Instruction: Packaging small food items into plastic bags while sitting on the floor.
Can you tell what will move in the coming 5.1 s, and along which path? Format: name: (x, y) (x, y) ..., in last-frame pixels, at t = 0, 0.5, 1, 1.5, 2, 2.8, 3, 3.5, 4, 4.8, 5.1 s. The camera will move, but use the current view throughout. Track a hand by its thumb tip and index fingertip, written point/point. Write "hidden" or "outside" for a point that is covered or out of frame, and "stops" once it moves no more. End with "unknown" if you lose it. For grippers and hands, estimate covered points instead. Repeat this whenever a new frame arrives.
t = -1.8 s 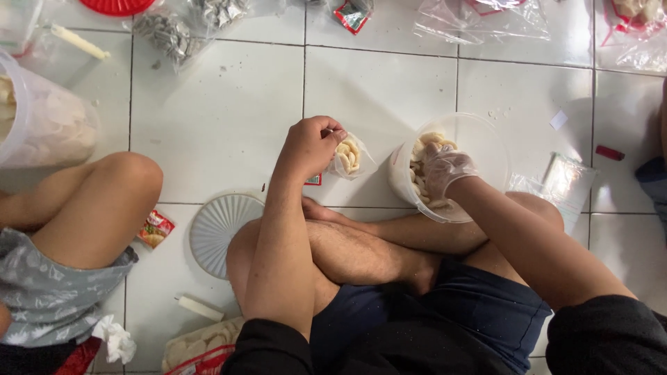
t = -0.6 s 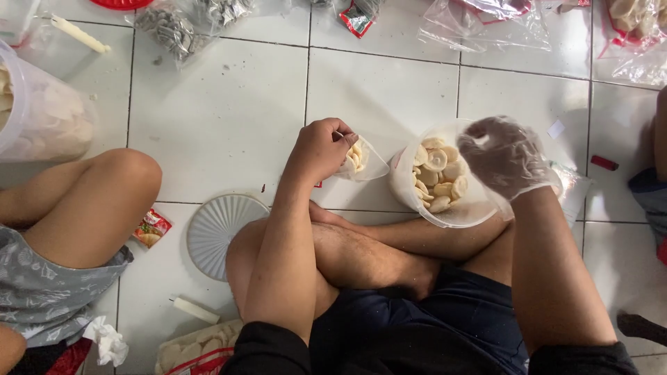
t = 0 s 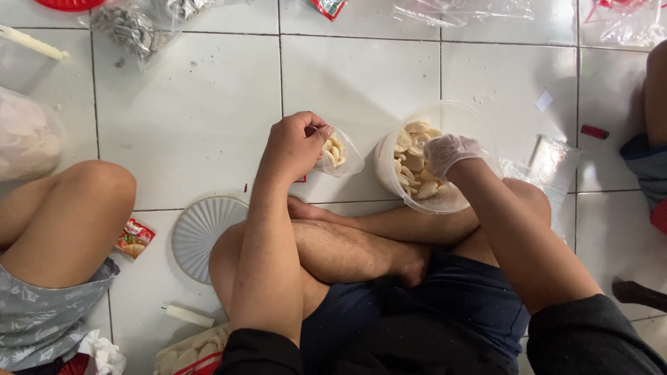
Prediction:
handful of pale round crackers: hidden hidden (419, 161) (417, 163) hidden hidden hidden (410, 146) hidden hidden (329, 147)
right hand: (427, 164)/(428, 157) (402, 182)/(405, 170) (426, 167)/(416, 144) (434, 167)/(429, 162) (418, 150)/(407, 124) (410, 147)/(416, 150) (411, 152)/(417, 151) (417, 150)/(420, 149) (414, 164)/(422, 161) (355, 149)/(354, 139) (346, 137)/(347, 120)

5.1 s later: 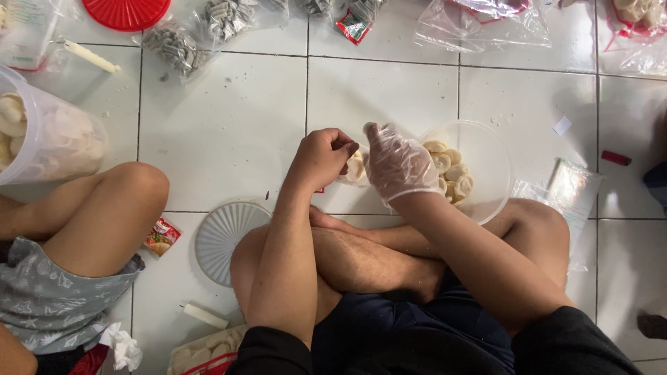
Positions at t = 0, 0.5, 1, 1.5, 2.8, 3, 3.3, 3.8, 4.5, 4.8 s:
clear plastic bag full of crackers: (355, 167) (368, 193) (395, 260) (452, 315) (462, 327) (455, 344) (442, 338) (451, 337) outside outside
left hand: (350, 149)/(352, 150) (380, 218)/(339, 165) (380, 275)/(391, 247) outside/(454, 304) outside/(467, 319) outside/(460, 319) outside/(462, 304) outside/(462, 315) outside outside
right hand: (372, 157)/(374, 141) (382, 168)/(382, 171) (440, 269)/(427, 240) outside/(439, 304) (518, 344)/(524, 301) (490, 366)/(511, 338) (491, 349)/(510, 319) (528, 340)/(512, 305) outside outside

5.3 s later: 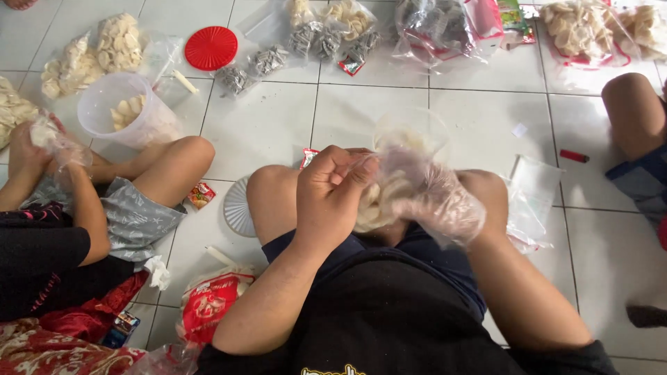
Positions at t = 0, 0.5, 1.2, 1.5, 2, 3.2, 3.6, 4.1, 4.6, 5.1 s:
clear plastic bag full of crackers: (379, 196) (374, 213) (377, 252) (375, 246) (355, 167) (343, 112) stops
clear plastic bag, nearly empty: (524, 217) (524, 217) (524, 217) (524, 217) (524, 217) (524, 217) (524, 217) (519, 223) (612, 212) (530, 212)
left hand: (375, 167)/(360, 182) (354, 183)/(364, 169) (347, 203)/(357, 214) (339, 196)/(358, 188) (343, 140)/(338, 141) (319, 113)/(305, 108) (321, 163)/(311, 150) (328, 191)/(323, 177) (375, 211)/(376, 197) (441, 230)/(446, 187)
right hand: (395, 212)/(394, 154) (400, 179)/(408, 165) (408, 190)/(401, 185) (397, 225)/(402, 219) (448, 157)/(456, 150) (479, 163)/(486, 157) (585, 208)/(602, 202) (553, 251)/(555, 249) (604, 232)/(647, 210) (599, 225)/(579, 168)

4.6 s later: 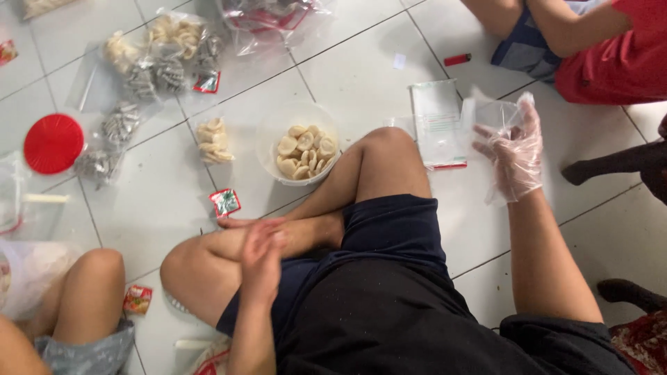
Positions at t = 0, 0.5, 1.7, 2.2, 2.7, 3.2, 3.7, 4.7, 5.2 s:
clear plastic bag, nearly empty: (490, 125) (378, 219) (287, 207) (294, 239) (261, 206) (258, 183) (242, 164) (239, 156) (243, 155)
left hand: (280, 239)/(276, 221) (332, 245)/(329, 185) (274, 234)/(271, 241) (282, 270)/(271, 275) (263, 224)/(259, 231) (233, 181)/(238, 181) (223, 163)/(231, 169) (224, 151)/(232, 156) (227, 153)/(234, 159)
right hand: (493, 145)/(522, 102) (446, 198)/(410, 139) (328, 204)/(330, 164) (310, 234)/(312, 227) (295, 201)/(297, 200) (317, 135)/(316, 127) (325, 155)/(331, 152) (266, 129)/(264, 122) (332, 142)/(329, 148)

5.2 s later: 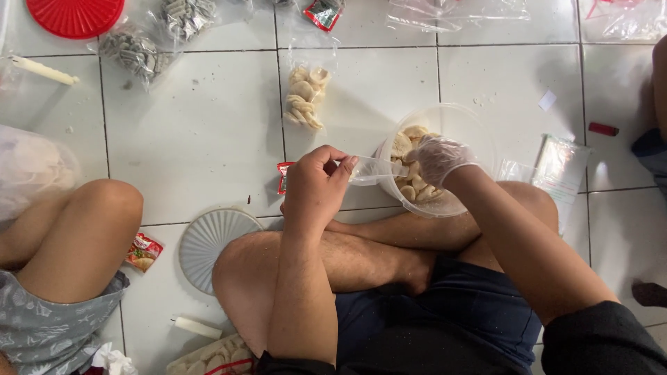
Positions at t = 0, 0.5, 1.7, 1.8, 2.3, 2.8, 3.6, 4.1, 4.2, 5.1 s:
clear plastic bag, nearly empty: (370, 172) (366, 171) (352, 182) (353, 181) (360, 179) (362, 169) (362, 159) (359, 159) (359, 160) (340, 170)
few pale round crackers: (419, 163) (403, 164) (353, 179) (352, 178) hidden hidden hidden hidden hidden hidden
few pale round crackers: hidden hidden hidden hidden hidden hidden hidden (416, 163) (423, 159) (340, 164)
left hand: (349, 160)/(347, 164) (344, 158)/(343, 162) (336, 160)/(337, 162) (336, 160)/(338, 163) (342, 170)/(344, 175) (343, 163)/(344, 169) (341, 157)/(342, 164) (340, 155)/(341, 160) (340, 156)/(341, 161) (327, 158)/(329, 160)
right hand: (421, 161)/(409, 162) (415, 165)/(415, 162) (364, 174)/(362, 147) (371, 173)/(364, 148) (415, 138)/(414, 128) (401, 178)/(408, 183) (402, 171)/(403, 165) (421, 167)/(420, 156) (429, 169)/(429, 159) (357, 160)/(347, 144)

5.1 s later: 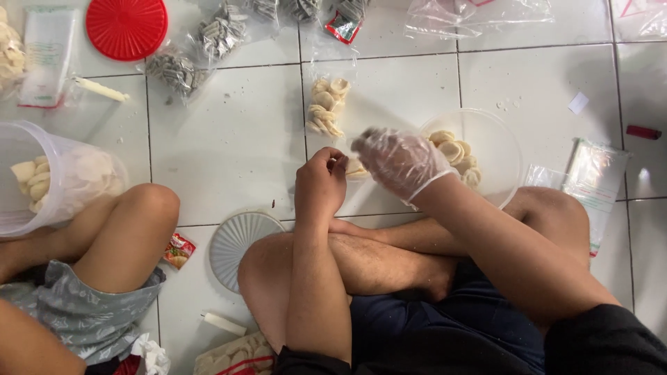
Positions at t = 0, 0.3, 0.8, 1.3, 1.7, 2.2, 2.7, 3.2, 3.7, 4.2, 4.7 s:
clear plastic bag, nearly empty: (356, 170) (362, 168) (378, 170) (375, 165) (375, 163) (373, 164) (373, 164) (372, 163) (368, 163) stops
few pale round crackers: (356, 165) (364, 164) (373, 168) hidden hidden hidden hidden hidden hidden hidden hidden
large pale cracker: hidden hidden hidden hidden hidden (434, 188) (439, 184) (436, 186) (438, 177) (447, 173) (439, 164)
left hand: (343, 159)/(345, 160) (337, 160)/(340, 161) (355, 163)/(356, 167) (360, 160)/(358, 163) (359, 159)/(357, 163) (355, 160)/(354, 164) stops
right hand: (372, 160)/(363, 145) (380, 156)/(380, 137) (443, 116)/(448, 113) (426, 176)/(412, 138) (431, 167)/(432, 158) (447, 195)/(437, 186) (447, 193)/(443, 181) (428, 192)/(434, 186) (436, 185)/(432, 176) (449, 182)/(443, 177) (474, 193)/(459, 171)

